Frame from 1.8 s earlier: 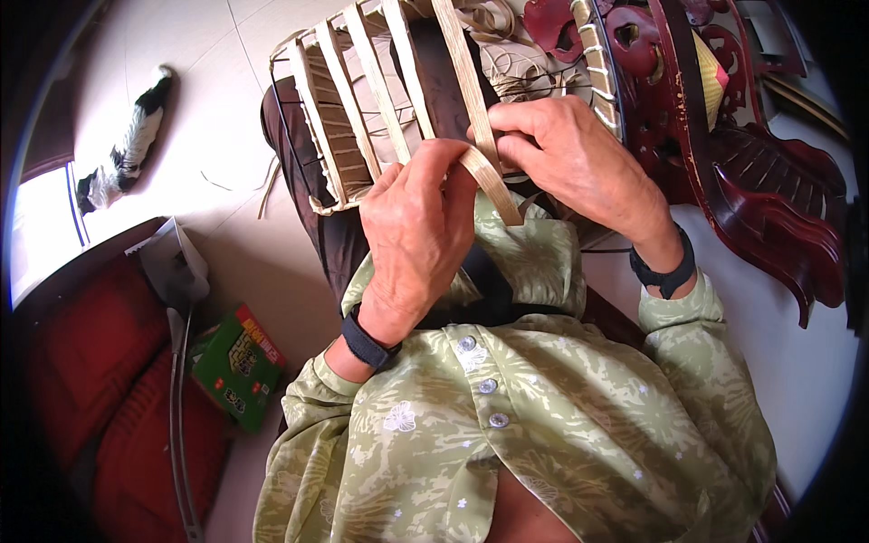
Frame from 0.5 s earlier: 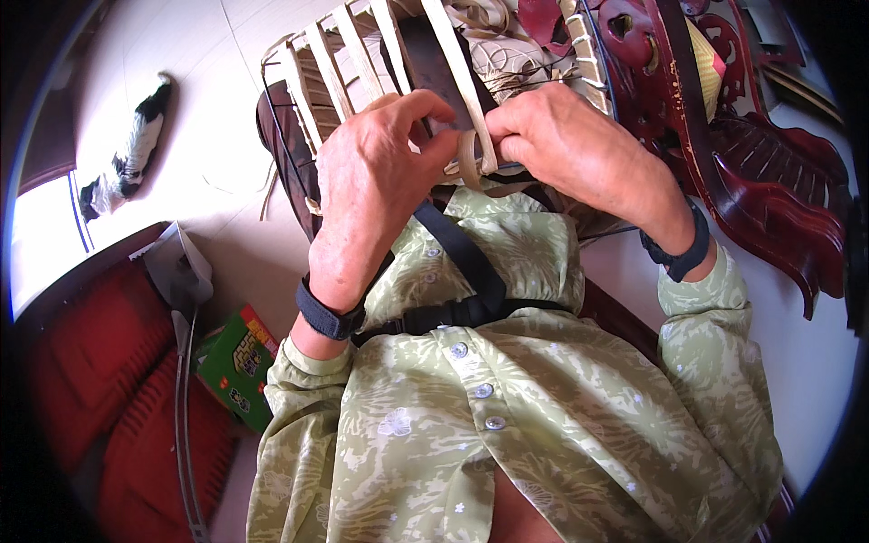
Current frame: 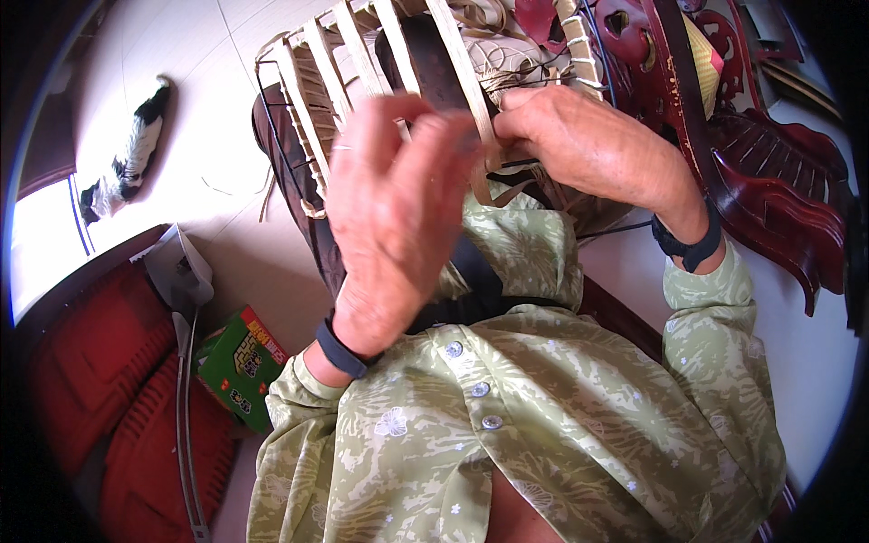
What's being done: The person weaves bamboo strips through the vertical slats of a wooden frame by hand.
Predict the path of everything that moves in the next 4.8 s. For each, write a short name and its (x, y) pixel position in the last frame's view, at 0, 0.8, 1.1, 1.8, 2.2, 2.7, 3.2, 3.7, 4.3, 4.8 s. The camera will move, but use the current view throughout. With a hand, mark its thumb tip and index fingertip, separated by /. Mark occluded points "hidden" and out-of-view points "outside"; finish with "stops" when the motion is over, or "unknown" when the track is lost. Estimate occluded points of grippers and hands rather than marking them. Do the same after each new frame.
long flat pale weaving strip: (485, 190) (500, 155) (500, 153) (498, 172) (499, 174) (504, 180) (511, 178) (559, 224) (568, 263) (540, 231)
left hand: (477, 148)/(457, 122) (488, 172)/(481, 153) (481, 166)/(479, 154) (477, 168)/(474, 159) (472, 165)/(469, 156) (466, 154)/(469, 141) (458, 184)/(470, 152) (456, 167)/(463, 154) (485, 156)/(468, 155) (483, 160)/(465, 161)
right hand: (511, 146)/(508, 135) (525, 135)/(518, 132) (516, 141)/(519, 132) (518, 207)/(513, 177) (494, 191)/(487, 185) (500, 208)/(512, 191) (519, 205)/(525, 202) (621, 331)/(597, 286) (601, 263)/(582, 279) (504, 187)/(495, 186)

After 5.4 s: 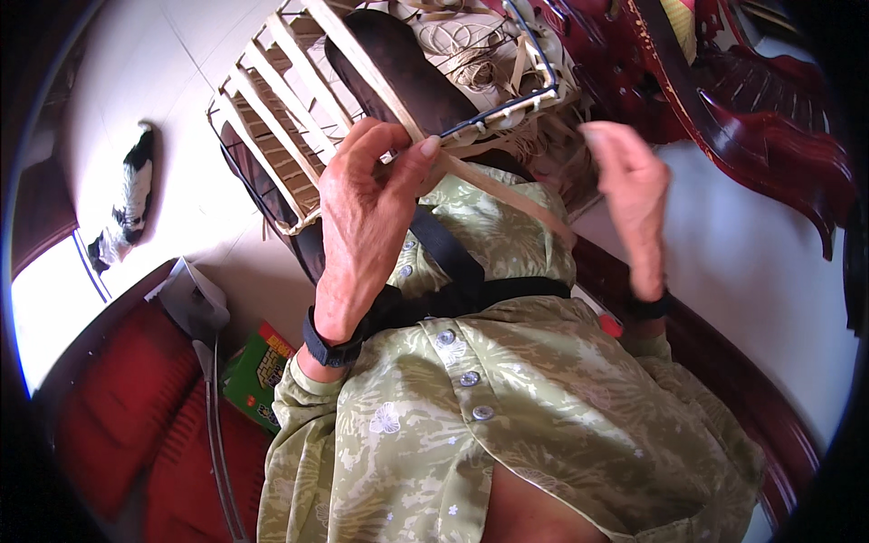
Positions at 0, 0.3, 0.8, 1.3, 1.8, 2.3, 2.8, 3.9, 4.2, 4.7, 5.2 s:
wire basket frame with pale slats: (369, 77) (366, 80) (367, 82) (361, 77) (364, 79) (370, 81) (368, 75) (368, 66) (371, 65) (362, 53) (355, 51)
long flat pale weaving strip: (513, 200) (452, 189) (503, 139) (548, 117) (461, 141) (446, 167) (512, 129) (458, 172) (455, 178) (572, 98) (488, 102)
left hand: (429, 145)/(410, 156) (430, 145)/(415, 154) (437, 146)/(419, 158) (432, 138)/(410, 152) (429, 142)/(412, 154) (437, 142)/(417, 153) (438, 137)/(417, 148) (434, 122)/(415, 136) (437, 120)/(419, 132) (438, 104)/(415, 116) (430, 103)/(412, 114)
right hand: (592, 136)/(588, 124) (451, 169)/(442, 162) (625, 131)/(618, 119) (645, 118)/(635, 117) (465, 145)/(461, 118) (457, 156)/(449, 150) (677, 122)/(672, 116) (477, 128)/(475, 91) (465, 140)/(456, 115) (715, 124)/(717, 128) (518, 110)/(513, 114)

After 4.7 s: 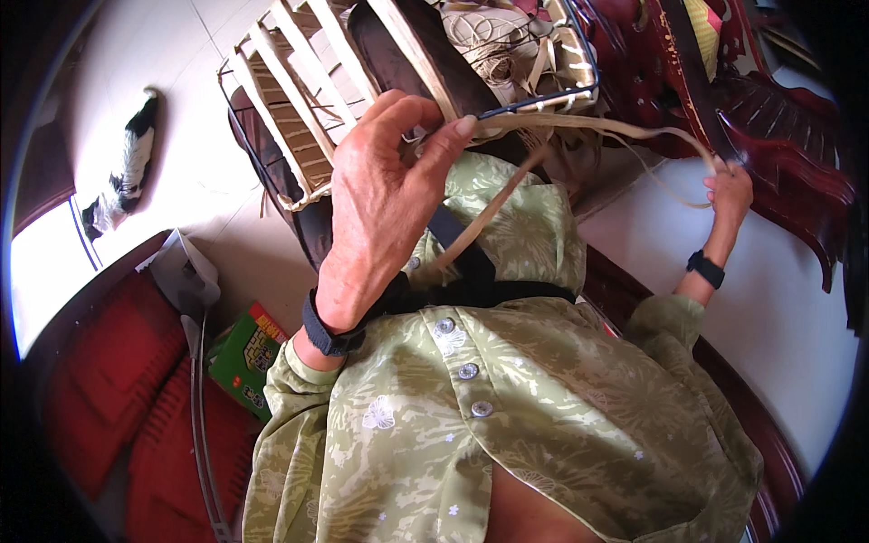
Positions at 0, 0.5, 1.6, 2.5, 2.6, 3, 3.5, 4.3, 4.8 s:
wire basket frame with pale slats: (394, 60) (385, 56) (395, 89) (388, 77) (388, 75) (381, 76) (386, 75) (399, 76) (392, 73)
long flat pale weaving strip: (584, 124) (511, 126) (484, 184) (490, 147) (492, 147) (489, 120) (533, 91) (517, 169) (542, 200)
left hand: (465, 125)/(439, 131) (457, 122)/(435, 128) (443, 174)/(445, 153) (454, 151)/(448, 128) (456, 150)/(454, 131) (464, 153)/(464, 132) (476, 146)/(484, 134) (467, 161)/(477, 139) (473, 161)/(487, 128)
right hand: (714, 159)/(715, 161) (537, 136)/(531, 139) (495, 201)/(496, 219) (528, 156)/(544, 144) (525, 152)/(548, 136) (516, 81)/(517, 82) (536, 149)/(536, 132) (527, 197)/(544, 189) (571, 275)/(579, 268)

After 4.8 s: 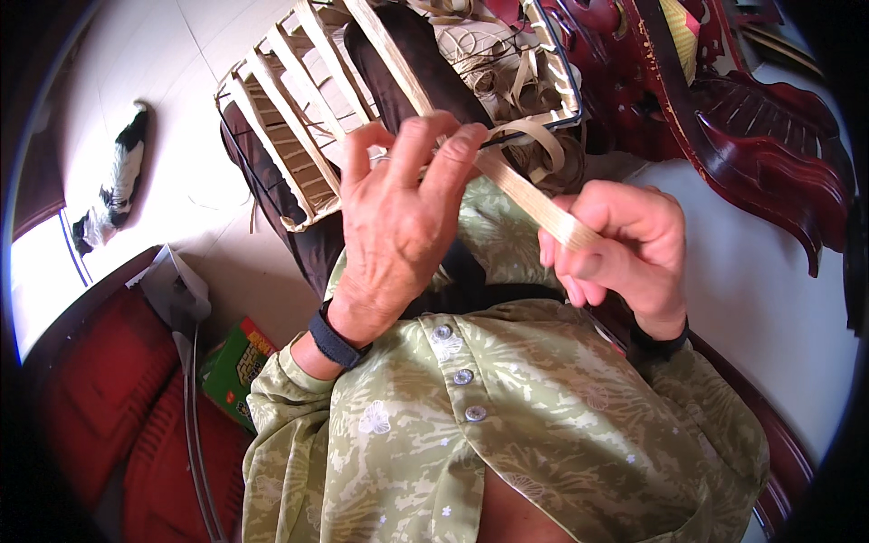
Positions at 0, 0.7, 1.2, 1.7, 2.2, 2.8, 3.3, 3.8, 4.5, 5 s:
wire basket frame with pale slats: (383, 79) (384, 75) (374, 67) (376, 74) (379, 67) (387, 63) (384, 68) (383, 66) (375, 55) (373, 59)
long flat pale weaving strip: (532, 201) (519, 205) (481, 194) (475, 207) (485, 205) (447, 215) (477, 187) (473, 164) (469, 152) (563, 119)
left hand: (463, 166)/(476, 132) (459, 149)/(464, 141) (446, 157)/(467, 134) (454, 159)/(462, 145) (450, 152)/(462, 137) (443, 142)/(467, 127) (437, 136)/(460, 122) (436, 133)/(460, 121) (435, 124)/(453, 111) (438, 125)/(457, 111)
right hand: (564, 272)/(572, 267) (530, 194)/(517, 174) (461, 187)/(438, 152) (451, 156)/(444, 174) (452, 156)/(439, 163) (527, 176)/(532, 160) (550, 204)/(557, 207) (471, 146)/(496, 142) (491, 147)/(511, 146) (577, 215)/(580, 216)

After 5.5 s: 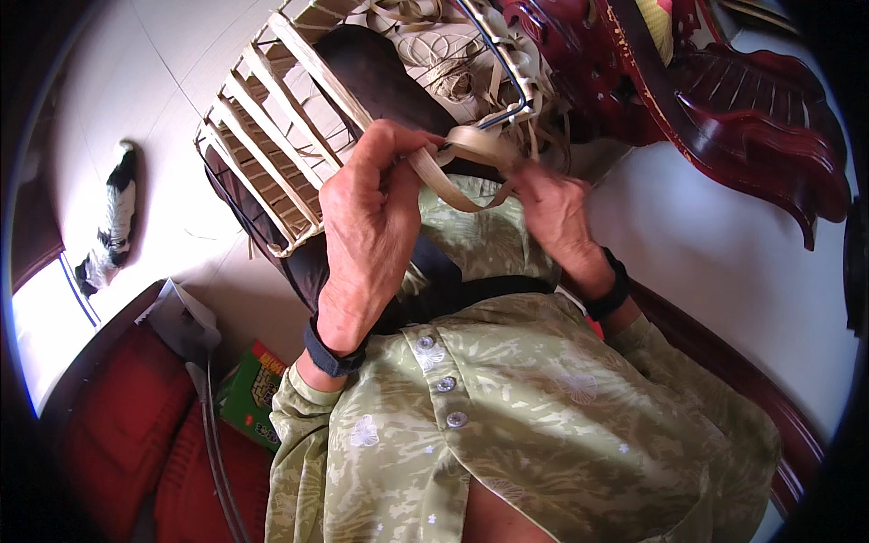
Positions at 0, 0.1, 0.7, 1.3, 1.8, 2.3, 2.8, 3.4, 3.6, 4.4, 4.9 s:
long flat pale weaving strip: (462, 198) (499, 160) (447, 187) (485, 126) (535, 147) (486, 140) (545, 105) (452, 175) (469, 175) (452, 101) (490, 93)
left hand: (403, 163)/(427, 142) (407, 160)/(430, 140) (401, 157)/(421, 143) (401, 159)/(422, 141) (402, 158)/(421, 141) (405, 157)/(422, 140) (401, 156)/(421, 141) (408, 152)/(423, 138) (416, 149)/(427, 139) (441, 146)/(439, 134) (436, 154)/(440, 151)
right hand: (520, 178)/(524, 178) (569, 197)/(571, 199) (494, 163)/(499, 159) (464, 170)/(482, 166) (579, 192)/(581, 189) (561, 172)/(561, 163) (454, 159)/(467, 155) (502, 162)/(516, 133) (444, 211)/(454, 143) (451, 58)/(449, 52) (475, 182)/(473, 160)

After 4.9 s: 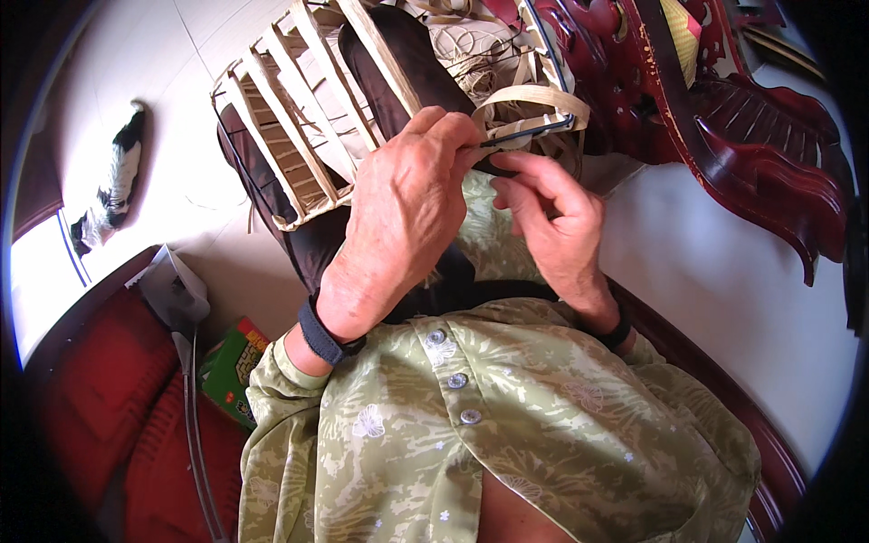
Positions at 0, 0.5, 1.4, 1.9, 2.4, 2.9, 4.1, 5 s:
wire basket frame with pale slats: (380, 79) (391, 80) (400, 83) (395, 81) (380, 81) (390, 80) (403, 76) (397, 78)
long flat pale weaving strip: (527, 95) (529, 109) (582, 207) (511, 218) (491, 187) (485, 181) (477, 187) (505, 179)
left hand: (465, 149)/(469, 147) (462, 158)/(463, 156) (471, 167)/(475, 136) (462, 153)/(479, 144) (450, 134)/(465, 123) (447, 134)/(460, 124) (456, 155)/(472, 146) (452, 146)/(461, 141)
right hand: (499, 183)/(499, 160) (473, 178)/(484, 156) (665, 286)/(625, 224) (540, 202)/(518, 215) (472, 172)/(463, 162) (495, 183)/(500, 165) (454, 178)/(445, 169) (552, 222)/(546, 233)

